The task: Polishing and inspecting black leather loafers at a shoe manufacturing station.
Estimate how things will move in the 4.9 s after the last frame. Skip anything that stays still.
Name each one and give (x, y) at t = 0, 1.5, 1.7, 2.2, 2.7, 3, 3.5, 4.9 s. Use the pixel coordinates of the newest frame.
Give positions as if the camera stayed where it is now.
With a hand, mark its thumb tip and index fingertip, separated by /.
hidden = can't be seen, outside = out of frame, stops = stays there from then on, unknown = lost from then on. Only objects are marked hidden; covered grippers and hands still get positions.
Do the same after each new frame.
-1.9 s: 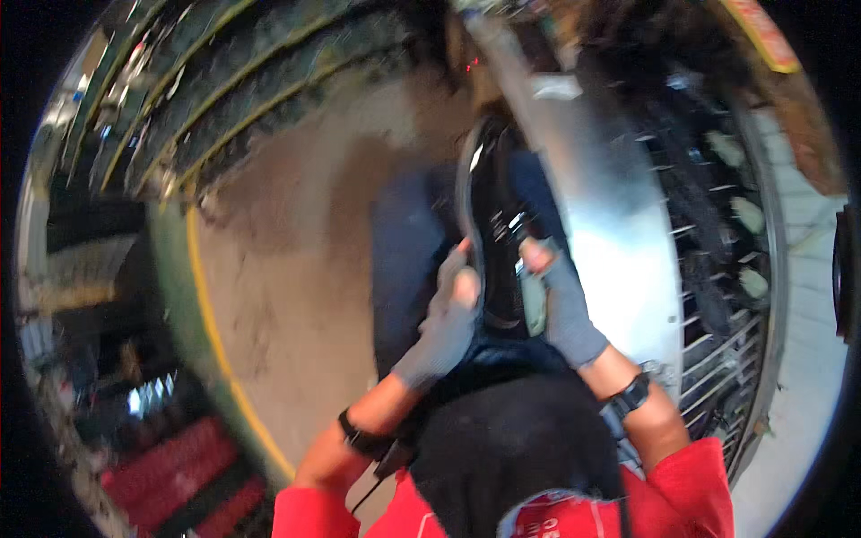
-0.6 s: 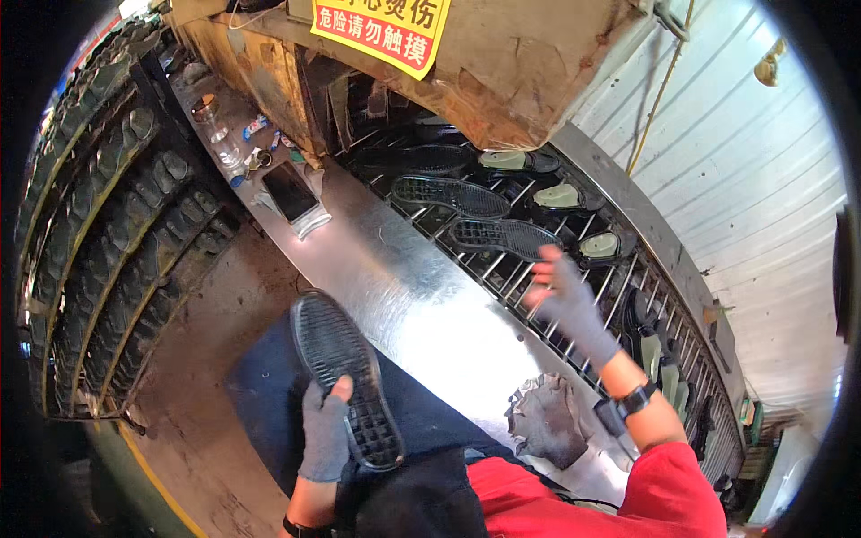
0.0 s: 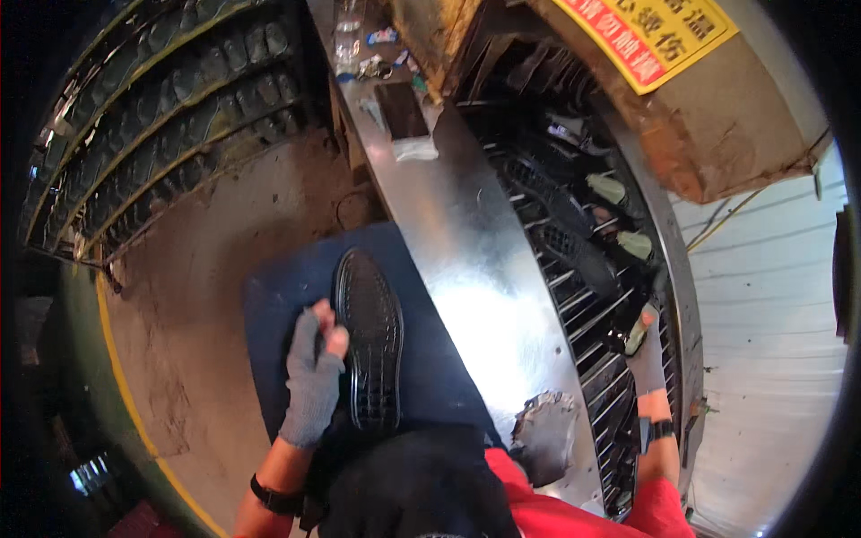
glossy black loafer on green last: (630, 323) (347, 401) (345, 400) (344, 424) (300, 460) (373, 449) (398, 401) (328, 472)
black rubber sole: (369, 339) (360, 331) (362, 328) (363, 325) (318, 331) (402, 333) (408, 337) (405, 399)
left hand: (345, 333)/(341, 308) (271, 287)/(346, 251) (274, 290)/(352, 254) (376, 417)/(345, 309) (282, 509)/(202, 367) (309, 496)/(319, 368) (381, 358)/(385, 323) (324, 350)/(374, 370)
right hand: (651, 313)/(640, 307) (423, 342)/(381, 342) (427, 338)/(379, 341) (425, 365)/(378, 363) (424, 404)/(386, 391) (501, 332)/(477, 309) (420, 412)/(417, 339) (401, 462)/(387, 383)

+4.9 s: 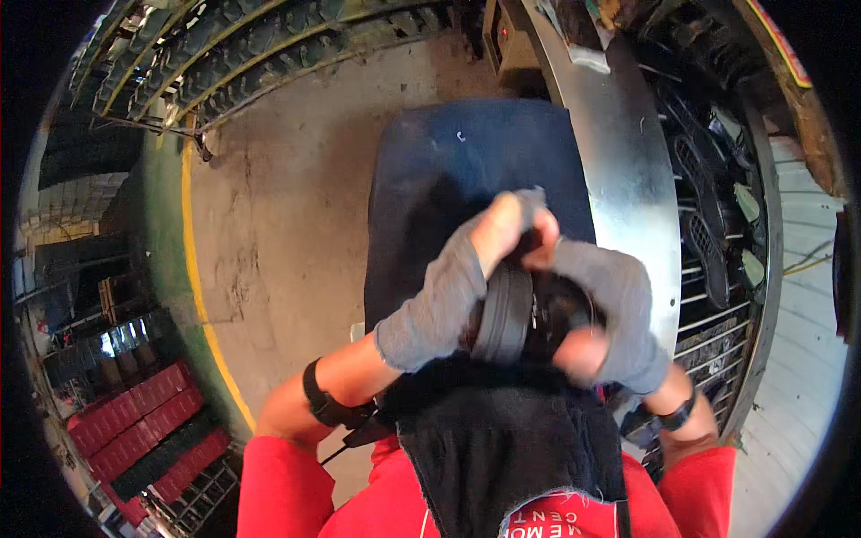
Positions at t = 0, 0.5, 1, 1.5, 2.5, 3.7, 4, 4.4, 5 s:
glossy black loafer on green last: (554, 316) (533, 212) (513, 247) (526, 264) (525, 183) hidden hidden (722, 407) hidden
black rubber sole: (503, 312) (576, 232) (543, 188) (527, 165) (491, 200) hidden hidden hidden hidden
black rubber sole: (708, 258) (708, 258) (708, 258) (708, 258) (708, 258) (708, 258) (708, 258) (725, 298) (590, 213)
left hand: (514, 198)/(548, 243) (480, 148)/(515, 162) (416, 226)/(482, 189) (513, 253)/(490, 177) (490, 150)/(473, 106) (468, 130)/(465, 110) (483, 123)/(488, 127) (578, 226)/(583, 235) (545, 226)/(554, 204)
right hand: (571, 348)/(552, 263) (450, 438)/(470, 366) (516, 282)/(565, 179) (540, 270)/(551, 171) (551, 217)/(523, 213) (704, 380)/(728, 367) (686, 300)/(708, 268) (678, 276)/(704, 244) (742, 305)/(732, 306)

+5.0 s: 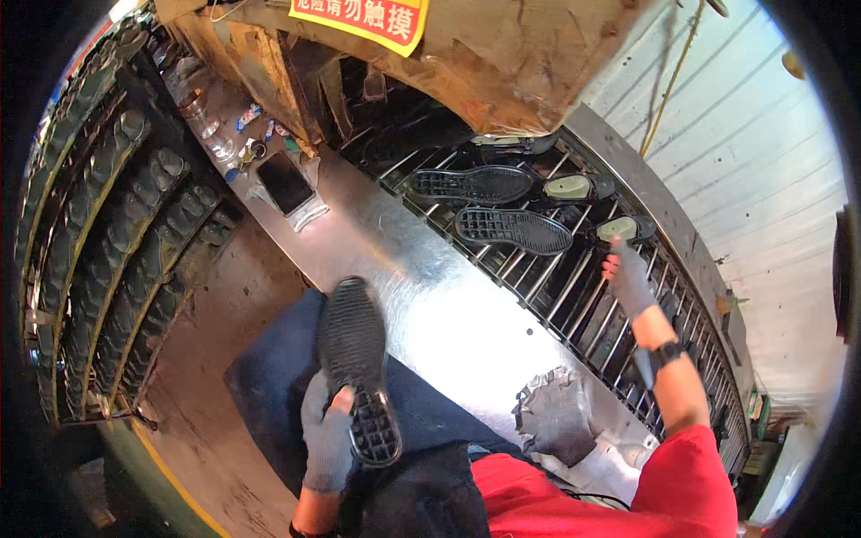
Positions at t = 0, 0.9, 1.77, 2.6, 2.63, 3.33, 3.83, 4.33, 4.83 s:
glossy black loafer on green last: (623, 230) (359, 438) (338, 445) (351, 455) (351, 456) (309, 503) (378, 403) (365, 441) (415, 494)
black rubber sole: (358, 370) hidden (284, 467) (279, 452) (280, 452) (264, 474) (323, 429) (319, 459) (365, 518)
left hand: (348, 395)/(346, 369) (269, 412)/(292, 354) (221, 412)/(268, 363) (291, 485)/(273, 403) (308, 489)/(273, 405) outside/(213, 493) (323, 426)/(310, 379) (328, 472)/(318, 418) (314, 480)/(359, 483)
right hand: (605, 232)/(601, 238) (411, 454)/(385, 400) (360, 409)/(341, 422) (362, 429)/(344, 444) (361, 432)/(344, 447) (400, 444)/(379, 442) (384, 451)/(344, 389) (363, 484)/(333, 428) outside/(385, 467)

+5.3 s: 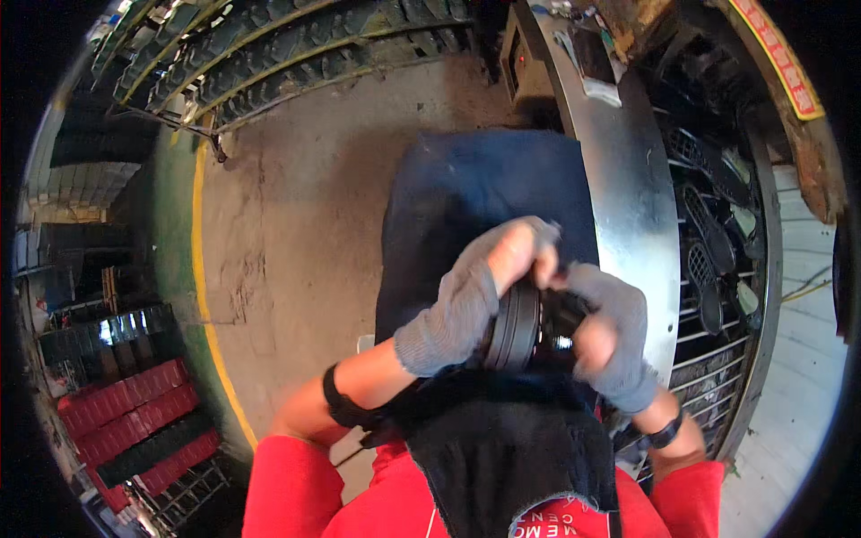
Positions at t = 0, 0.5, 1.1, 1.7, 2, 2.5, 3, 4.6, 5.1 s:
glossy black loafer on green last: (558, 330) (518, 219) (494, 288) (499, 276) (496, 282) (542, 275) (599, 269) hidden hidden
black rubber sole: (513, 327) (561, 234) (541, 264) (548, 224) (502, 179) (499, 284) (569, 260) hidden hidden
glossy black loafer on green last: (747, 301) (747, 301) (747, 301) (747, 301) (747, 301) (747, 301) (747, 301) (732, 338) (613, 273)
black rubber sole: (705, 286) (705, 286) (705, 286) (705, 286) (705, 286) (705, 286) (705, 286) (538, 244) (526, 280)
left hand: (516, 237)/(546, 267) (485, 163)/(518, 185) (431, 203)/(504, 218) (429, 241)/(486, 217) (468, 262)/(461, 213) (525, 140)/(543, 148) (565, 206)/(573, 184) (494, 268)/(495, 251) (574, 200)/(565, 169)
right hand: (569, 349)/(555, 288) (452, 436)/(475, 365) (546, 300)/(549, 296) (509, 317)/(553, 185) (526, 291)/(531, 203) (598, 273)/(536, 272) (630, 287)/(601, 273) (734, 316)/(730, 316) (616, 334)/(630, 288)

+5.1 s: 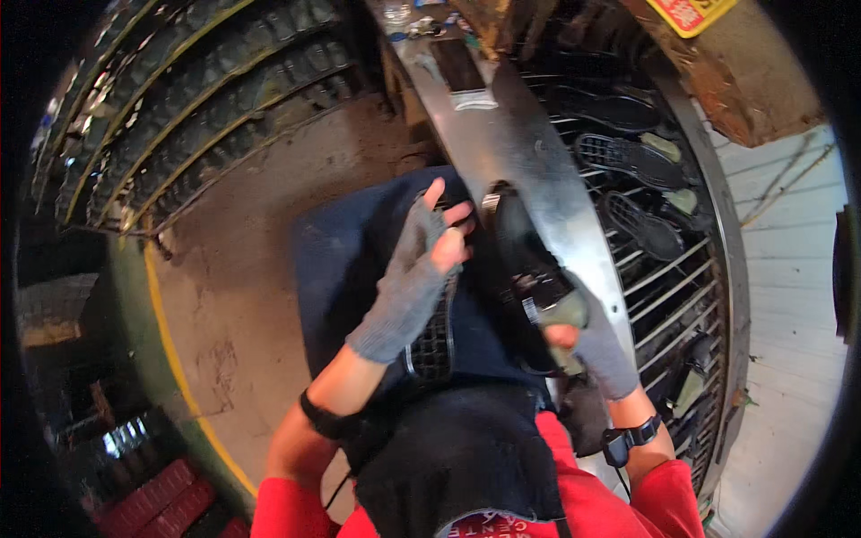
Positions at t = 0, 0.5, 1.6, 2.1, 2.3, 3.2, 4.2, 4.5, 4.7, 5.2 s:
glossy black loafer on green last: (527, 280) (455, 326) (406, 353) (392, 385) (350, 426) (455, 318) (457, 433) (458, 441) (422, 399) (355, 296)
black rubber sole: (430, 316) (421, 312) (401, 307) (380, 308) (369, 310) (456, 286) (460, 422) (466, 425) (445, 382) (468, 266)
left hand: (446, 230)/(446, 193) (426, 238)/(402, 200) (358, 246)/(430, 210) (425, 389)/(410, 268) (369, 434)/(317, 297) (434, 297)/(442, 260) (403, 354)/(430, 383) (416, 375)/(445, 370) (395, 312)/(435, 318) (357, 229)/(406, 221)
right hand: (554, 335)/(563, 282) (510, 301)/(461, 311) (488, 304)/(437, 312) (472, 352)/(427, 356) (463, 366)/(431, 344) (473, 350)/(467, 265) (475, 472)/(468, 372) (476, 477)/(469, 375) (445, 430)/(446, 334) (382, 483)/(396, 409)

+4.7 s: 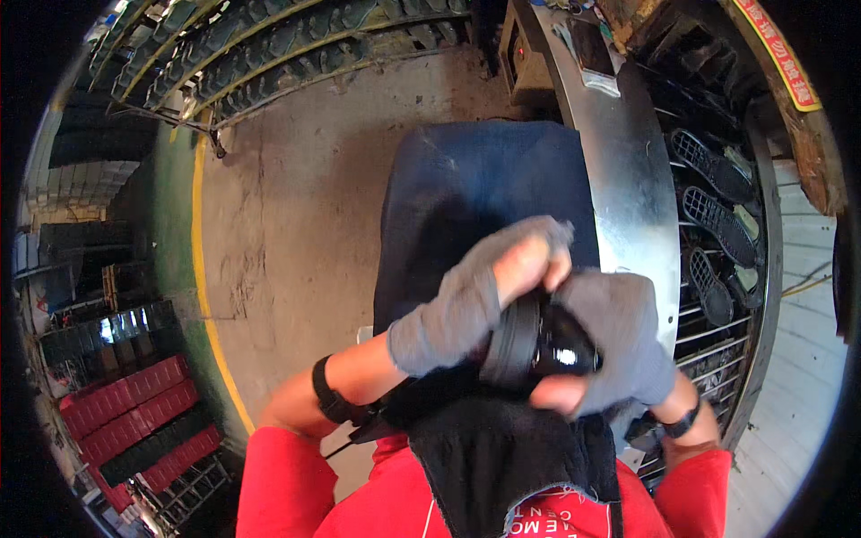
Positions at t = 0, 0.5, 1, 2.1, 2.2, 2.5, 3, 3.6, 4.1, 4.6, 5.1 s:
glossy black loafer on green last: (562, 343) (561, 209) (505, 274) (546, 264) (551, 272) (543, 263) (596, 259) (692, 362) (722, 407) (722, 407) hidden
black rubber sole: (514, 343) (595, 233) (546, 258) (487, 258) (500, 270) (502, 272) (557, 266) hidden hidden hidden hidden
black rubber sole: (709, 286) (709, 286) (709, 286) (709, 286) (709, 286) (709, 286) (709, 286) (709, 286) (560, 258) (539, 236) (539, 239)
glossy black loafer on green last: (747, 282) (747, 282) (747, 282) (747, 282) (747, 282) (747, 282) (747, 282) (747, 282) (747, 282) (747, 282) (735, 335)
black rubber sole: (720, 225) (720, 225) (720, 225) (720, 225) (720, 225) (720, 225) (720, 225) (720, 225) (720, 225) (683, 287) (680, 303)
left hand: (534, 250)/(553, 271) (503, 159)/(544, 171) (440, 189)/(516, 216) (537, 82)/(577, 126) (566, 88)/(582, 146) (531, 144)/(541, 136) (567, 200)/(565, 154) (512, 225)/(521, 229) (560, 232)/(565, 233) (513, 246)/(524, 234) (508, 238)/(510, 220)
right hand: (542, 387)/(557, 290) (456, 434)/(487, 355) (540, 314)/(543, 294) (584, 217)/(518, 205) (583, 221)/(523, 214) (577, 295)/(542, 267) (619, 277)/(587, 259) (688, 361)/(719, 336) (651, 317)/(668, 269) (702, 316)/(707, 318) (740, 323)/(729, 315)

